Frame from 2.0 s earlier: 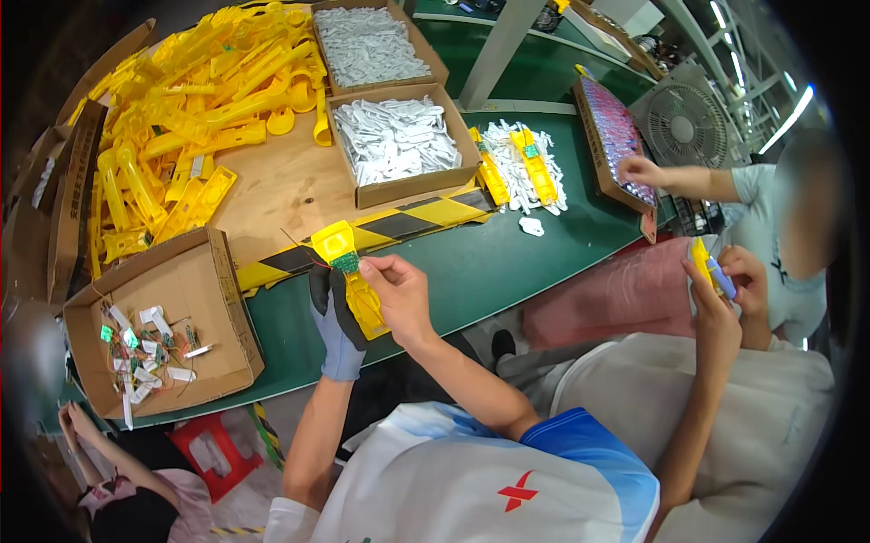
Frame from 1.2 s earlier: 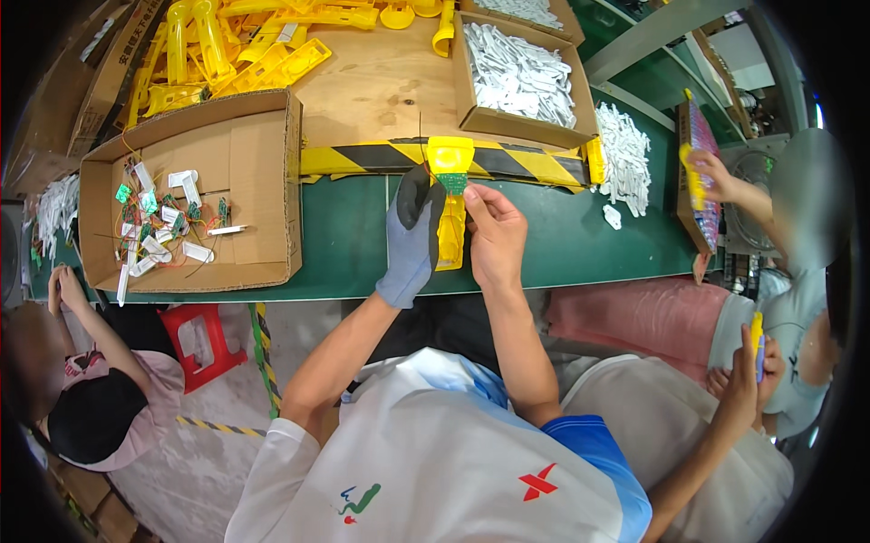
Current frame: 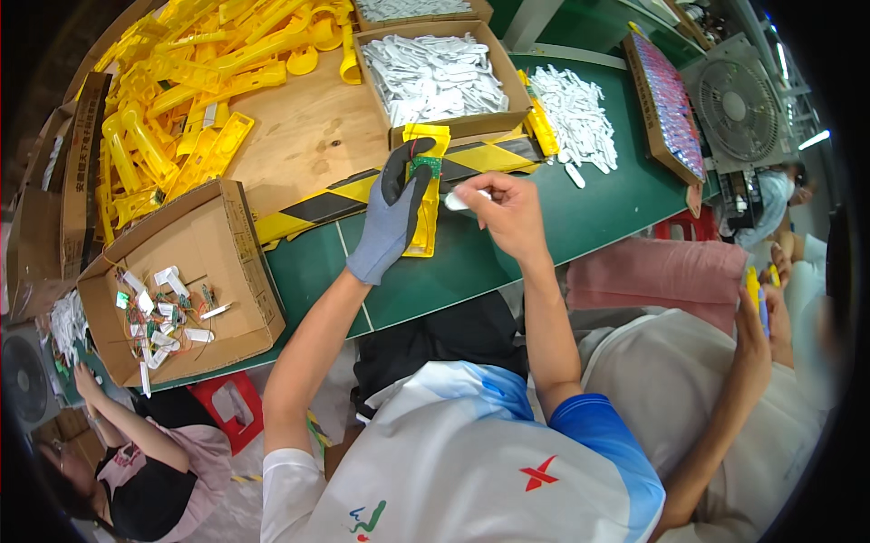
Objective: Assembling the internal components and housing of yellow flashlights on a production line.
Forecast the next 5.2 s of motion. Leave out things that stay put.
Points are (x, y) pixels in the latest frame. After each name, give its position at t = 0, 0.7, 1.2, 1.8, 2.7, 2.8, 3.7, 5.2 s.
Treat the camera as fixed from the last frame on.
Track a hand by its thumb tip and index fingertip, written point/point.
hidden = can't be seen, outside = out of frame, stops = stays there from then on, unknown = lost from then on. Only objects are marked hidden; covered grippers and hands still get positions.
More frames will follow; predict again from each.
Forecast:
yellow flashlight housing: (424, 193) (434, 207) (428, 208) (427, 200) (421, 195) (421, 192) (611, 157) (611, 164)
green circuit board with wires: (427, 167) (433, 178) (423, 176) (424, 181) (420, 185) (421, 185) (607, 139) (612, 147)
white oval plastic switch piece: (462, 200) (462, 186) (459, 187) (440, 180) (432, 184) (432, 184) hidden hidden
left hand: (430, 170)/(427, 150) (458, 199)/(440, 158) (442, 188)/(431, 159) (422, 185)/(421, 171) (420, 193)/(418, 175) (423, 194)/(417, 175) (481, 244)/(485, 223) (159, 137)/(165, 142)
right hand: (467, 186)/(465, 189) (468, 139)/(459, 177) (459, 193)/(454, 174) (437, 193)/(437, 173) (434, 200)/(432, 175) (439, 204)/(435, 174) (594, 121)/(606, 112) (213, 328)/(205, 317)

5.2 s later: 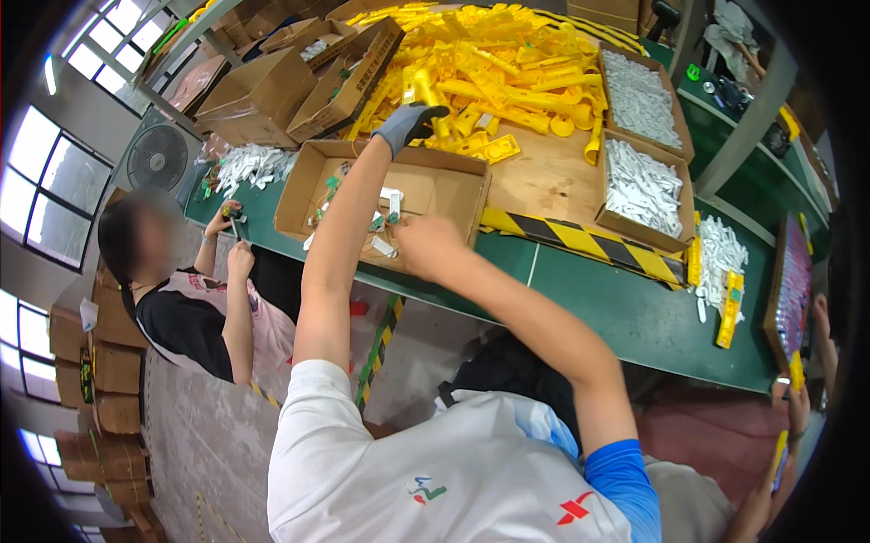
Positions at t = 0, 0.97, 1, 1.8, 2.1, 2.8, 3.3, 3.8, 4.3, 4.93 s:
yellow flashlight housing: (421, 92) (435, 114) (441, 116) (537, 367) (525, 348) (525, 294) (534, 290) (537, 339) (517, 296) (524, 308)
wired circuit board with white tab: (394, 228) (558, 165) (569, 163) (551, 219) (543, 240) (543, 240) (543, 240) (543, 240) (543, 240) hidden
wired circuit board with white tab: hidden hidden hidden (484, 120) (543, 112) (563, 158) (576, 196) (576, 196) hidden hidden
tangled bunch of wired circuit boards: (347, 206) (347, 206) (347, 206) (347, 206) (347, 206) (347, 206) (347, 206) (347, 219) (529, 124) (577, 231)
wired circuit board with white tab: hidden hidden hidden (398, 201) (398, 201) (398, 201) (398, 201) (398, 201) (398, 201) (380, 187)
left hand: (445, 108)/(442, 115) (447, 112)/(447, 105) (452, 116)/(452, 109) (534, 387)/(533, 358) (525, 370)/(524, 345) (535, 308)/(529, 293) (543, 300)/(534, 279) (544, 309)/(536, 294) (523, 302)/(523, 292) (532, 314)/(532, 303)
right hand: (406, 248)/(403, 239) (576, 154)/(564, 159) (581, 152)/(568, 164) (478, 124)/(483, 122) (536, 91)/(533, 93) (543, 198)/(546, 176) (379, 226)/(358, 191) (355, 210)/(349, 203) (540, 104)/(537, 73) (381, 177)/(375, 175)

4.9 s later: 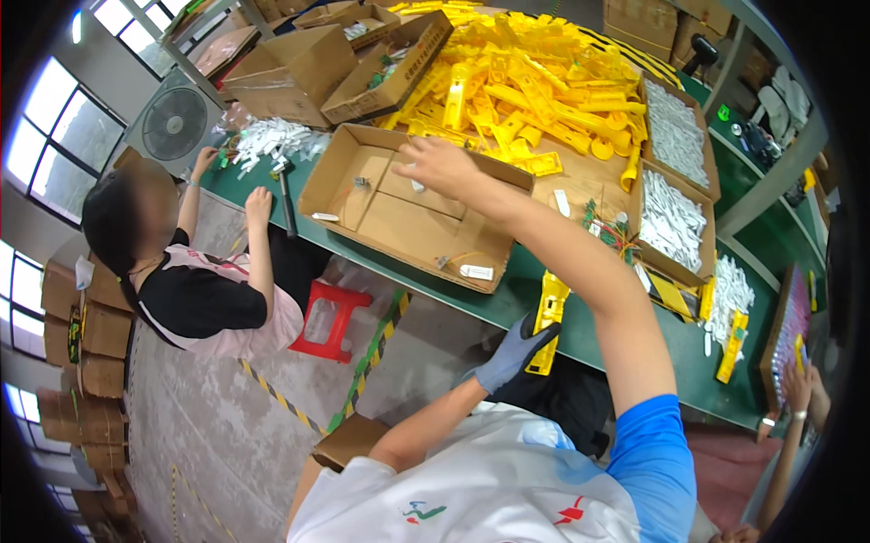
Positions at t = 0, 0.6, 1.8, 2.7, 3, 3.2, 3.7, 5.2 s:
yellow flashlight housing: (548, 323) (529, 325) (554, 294) (577, 226) (598, 271) (588, 290) (575, 297) (589, 308)
wired circuit board with white tab: (417, 182) (544, 69) hidden hidden hidden hidden hidden hidden
green circuit board with wires: hidden hidden (605, 335) (612, 358) (613, 334) (602, 328) (596, 316) (602, 299)
left hand: (557, 330)/(557, 319) (541, 344)/(543, 328) (572, 301)/(568, 282) (583, 257)/(564, 204) (583, 319)/(606, 296) (582, 331)/(593, 309) (575, 318)/(572, 315) (585, 305)/(584, 283)
right hand: (423, 172)/(416, 169) outside (599, 325)/(602, 304) (620, 336)/(615, 337) (624, 302)/(615, 312) (610, 292)/(600, 307) (607, 323)/(603, 313) (611, 306)/(611, 302)

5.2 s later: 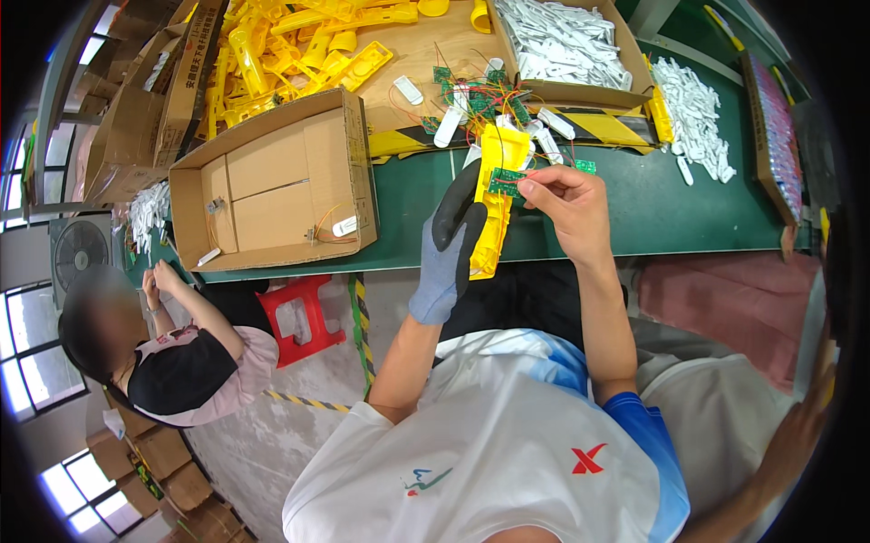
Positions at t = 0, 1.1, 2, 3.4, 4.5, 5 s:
yellow flashlight housing: (495, 201) (488, 228) (478, 212) (496, 218) (499, 200) (496, 190)
green circuit board with wires: (507, 182) (489, 211) (472, 190) (492, 186) (505, 193) (503, 186)
white oval plastic switch piece: hidden hidden hidden (531, 196) (521, 193) (512, 187)
left hand: (483, 203)/(477, 171) (474, 226)/(466, 215) (474, 191)/(470, 168) (518, 200)/(502, 167) (502, 210)/(493, 175) (499, 204)/(489, 176)
right hand: (524, 186)/(522, 179) (503, 218)/(499, 197) (629, 65)/(625, 63) (526, 209)/(523, 198) (523, 215)/(521, 180) (519, 211)/(514, 178)

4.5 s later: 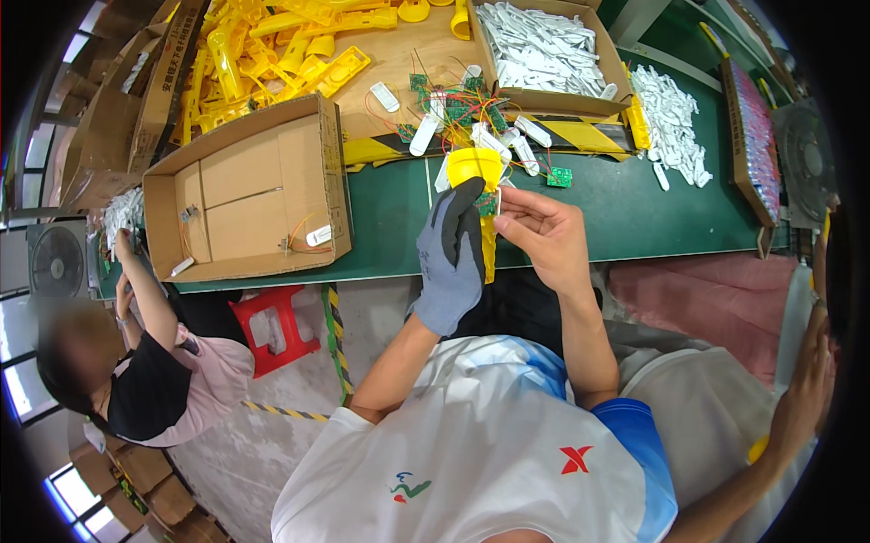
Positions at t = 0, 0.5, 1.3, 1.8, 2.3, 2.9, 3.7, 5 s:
yellow flashlight housing: (478, 210) (476, 201) (502, 201) (528, 180) (686, 126) (679, 116) (679, 116) hidden
tangled bunch of wired circuit boards: (476, 125) (476, 125) (476, 125) (476, 125) (476, 125) (476, 125) (476, 125) (492, 132)
green circuit board with wires: (485, 204) (483, 197) (512, 201) (633, 146) (689, 123) (677, 96) (677, 96) hidden
yellow flashlight housing: (340, 71) (340, 71) (340, 71) (340, 71) (340, 71) (359, 19) (383, 253) (404, 91)
left hand: (480, 220)/(471, 185) (477, 213)/(467, 185) (492, 216)/(490, 193) (512, 210)/(510, 176) (477, 272)/(485, 207) (362, 43)/(352, 4) (401, 248)/(383, 223) (465, 123)/(406, 85)
right hand: (501, 224)/(499, 189) (498, 220)/(493, 187) (514, 224)/(517, 193) (522, 224)/(542, 176) (675, 133)/(697, 125) (563, 141)/(564, 134) (450, 271)/(433, 264) outside

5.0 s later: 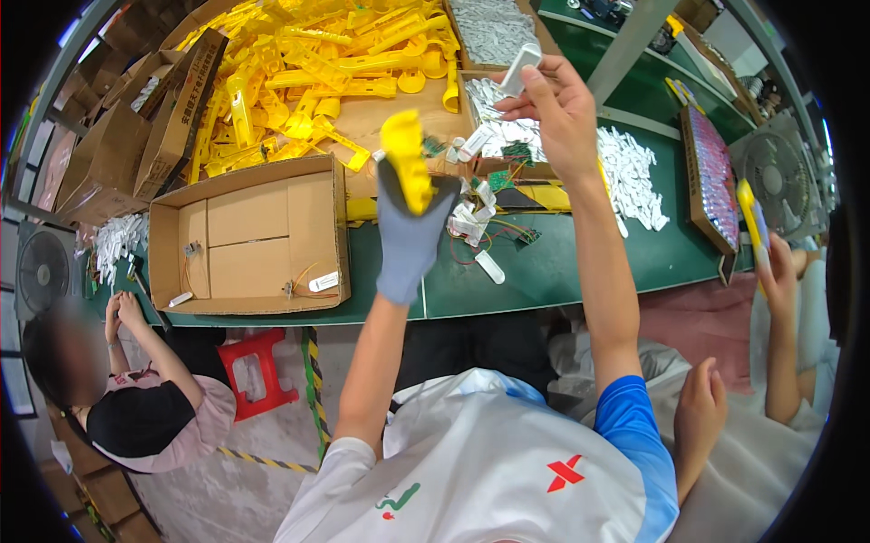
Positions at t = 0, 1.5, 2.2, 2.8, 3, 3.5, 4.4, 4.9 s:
yellow flashlight housing: (406, 160) (438, 160) (429, 141) (383, 169) (432, 214) (448, 185) (394, 248) (412, 244)
green circuit board with wires: (499, 179) (504, 155) (480, 168) (525, 113) (546, 99) (523, 170) (484, 274) (483, 258)
left hand: (453, 189)/(407, 154) (461, 183)/(442, 157) (461, 169)/(447, 141) (408, 182)/(386, 168) (450, 199)/(447, 188) (476, 217)/(462, 183) (434, 248)/(406, 222) (420, 228)/(427, 199)
right hand: (529, 67)/(521, 65) (516, 141)/(515, 127) (484, 148)/(483, 134) (527, 119)/(523, 112) (555, 108)/(543, 99) (549, 223)/(554, 189) (482, 258)/(483, 261) (487, 237)/(468, 235)

